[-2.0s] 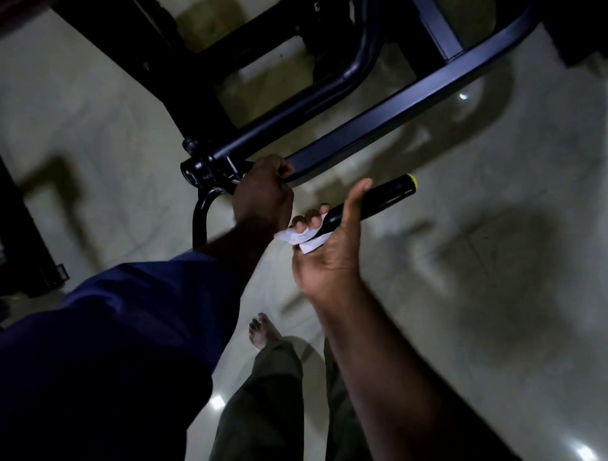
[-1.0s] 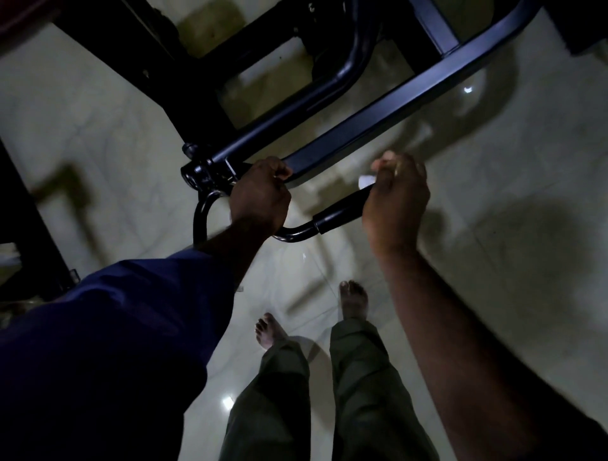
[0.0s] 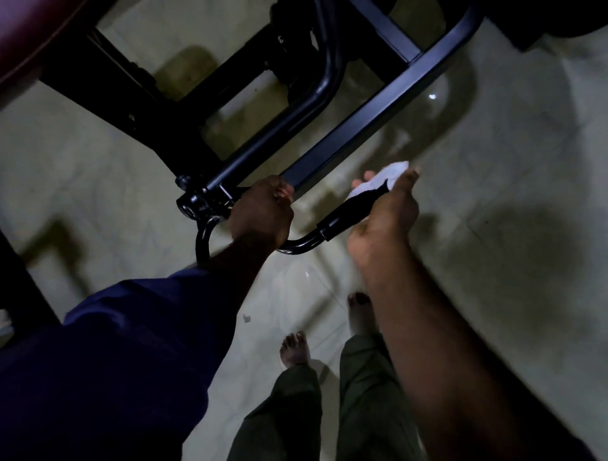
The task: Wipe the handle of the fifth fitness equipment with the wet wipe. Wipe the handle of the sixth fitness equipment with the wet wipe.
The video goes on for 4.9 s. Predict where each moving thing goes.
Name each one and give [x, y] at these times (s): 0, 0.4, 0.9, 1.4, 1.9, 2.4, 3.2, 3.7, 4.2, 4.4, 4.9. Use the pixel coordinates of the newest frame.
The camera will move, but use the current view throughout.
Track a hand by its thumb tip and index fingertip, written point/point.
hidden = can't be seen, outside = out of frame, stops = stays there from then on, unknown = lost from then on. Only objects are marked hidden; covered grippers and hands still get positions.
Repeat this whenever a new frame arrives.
white wet wipe: [382, 178] [401, 163] [384, 187] [322, 221] [353, 207] [378, 172] [395, 185] hidden hidden hidden hidden
right hand: [409, 168]/[378, 166] [405, 157]/[402, 159] [366, 207]/[375, 191] [338, 211]/[341, 200] [373, 205]/[349, 204] [410, 146]/[374, 172] [411, 173]/[385, 178] unknown

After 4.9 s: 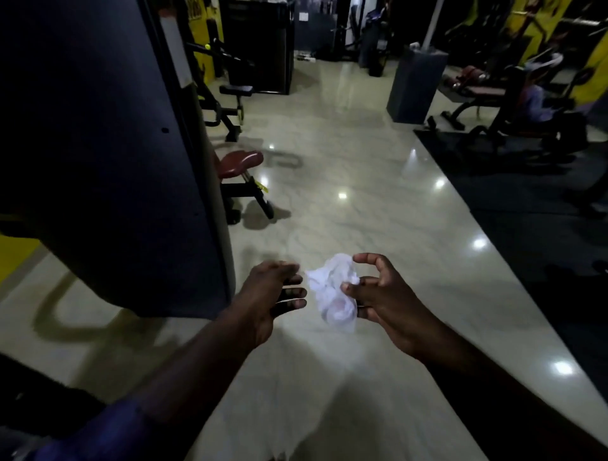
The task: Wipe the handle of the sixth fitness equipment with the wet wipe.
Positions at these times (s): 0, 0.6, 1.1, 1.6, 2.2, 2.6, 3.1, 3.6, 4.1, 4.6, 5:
white wet wipe: [334, 289] [352, 168] [306, 122] [258, 98] [223, 101] [197, 107] [187, 123] [219, 120] [206, 93] [191, 93] [166, 75]
left hand: [301, 256]/[299, 261] [344, 168]/[339, 163] [299, 120]/[301, 115] [248, 90]/[249, 89] [209, 99]/[210, 99] [173, 107]/[169, 107] [171, 113]/[166, 112] [180, 106]/[177, 101] [200, 110]/[196, 112] stops
right hand: [340, 278]/[350, 254] [358, 148]/[361, 153] [308, 120]/[308, 118] [256, 89]/[257, 93] [218, 93]/[217, 93] [196, 105]/[199, 111] [179, 120]/[187, 124] [220, 113]/[218, 118] [210, 95]/[202, 89] [187, 86]/[187, 96] [165, 73]/[165, 77]

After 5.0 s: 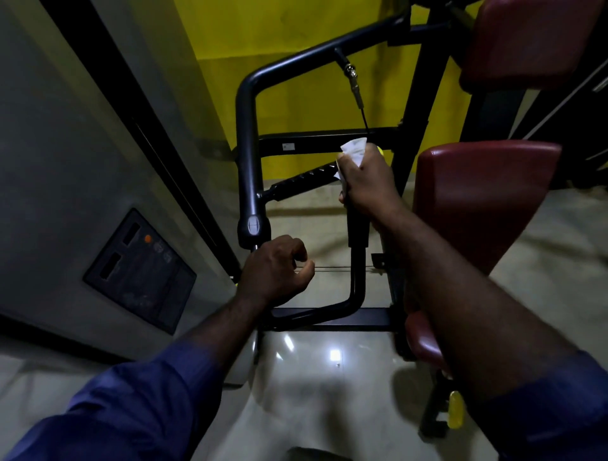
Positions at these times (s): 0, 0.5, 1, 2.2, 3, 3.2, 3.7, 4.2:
white wet wipe: [352, 155] [357, 202] [350, 160] [353, 234] [351, 181] [358, 307] [358, 189] [350, 194]
left hand: [312, 262]/[302, 260] [312, 260]/[303, 260] [312, 262]/[302, 263] [311, 259]/[300, 262] [313, 263]/[302, 264] [308, 258]/[300, 257] [298, 256]/[290, 243] [297, 253]/[278, 224]
right hand: [344, 152]/[352, 156] [341, 203]/[364, 197] [347, 141]/[344, 158] [369, 217]/[339, 237] [332, 206]/[338, 208] [340, 293]/[349, 285] [351, 205]/[360, 173] [372, 159]/[339, 190]

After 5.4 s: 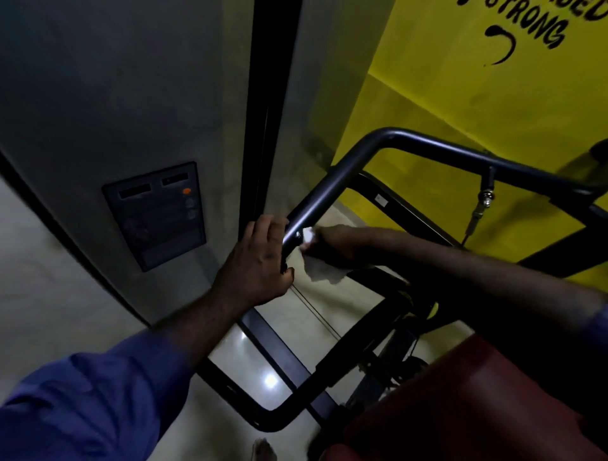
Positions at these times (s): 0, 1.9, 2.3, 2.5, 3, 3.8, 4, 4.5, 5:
white wet wipe: [320, 259] [344, 261] [356, 276] [320, 253] [381, 280] [397, 287] [413, 274] [430, 302] [447, 294]
left hand: [289, 274]/[284, 224] [289, 275]/[285, 224] [294, 274]/[286, 222] [289, 275]/[285, 223] [291, 275]/[284, 224] [306, 278]/[308, 226] [314, 284]/[322, 235] [332, 275]/[336, 243] [346, 242]/[329, 256]
right hand: [313, 257]/[322, 264] [354, 285]/[355, 268] [337, 283]/[350, 286] [309, 259]/[318, 267] [386, 306]/[384, 301] [363, 278]/[384, 303] [406, 276]/[405, 289] [452, 293]/[425, 288] [450, 256]/[445, 290]

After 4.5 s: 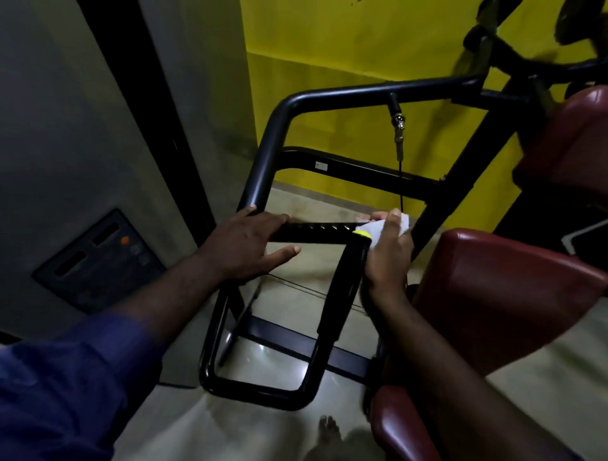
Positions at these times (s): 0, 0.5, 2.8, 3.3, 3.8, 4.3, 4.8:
white wet wipe: [384, 229] [393, 215] hidden hidden [319, 224] [381, 214] [386, 220]
left hand: [294, 247]/[287, 219] [293, 213]/[285, 233] unknown
right hand: [396, 213]/[374, 220] [383, 183]/[389, 213] unknown

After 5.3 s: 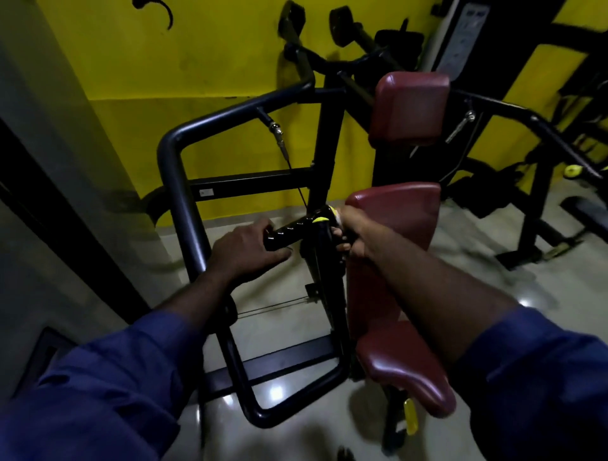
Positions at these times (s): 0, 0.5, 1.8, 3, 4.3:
white wet wipe: [335, 219] [557, 313] outside outside outside
left hand: [291, 250]/[274, 233] [497, 258]/[476, 249] outside [600, 210]/[597, 216] outside
right hand: [328, 215]/[326, 227] [534, 288]/[529, 293] outside outside outside

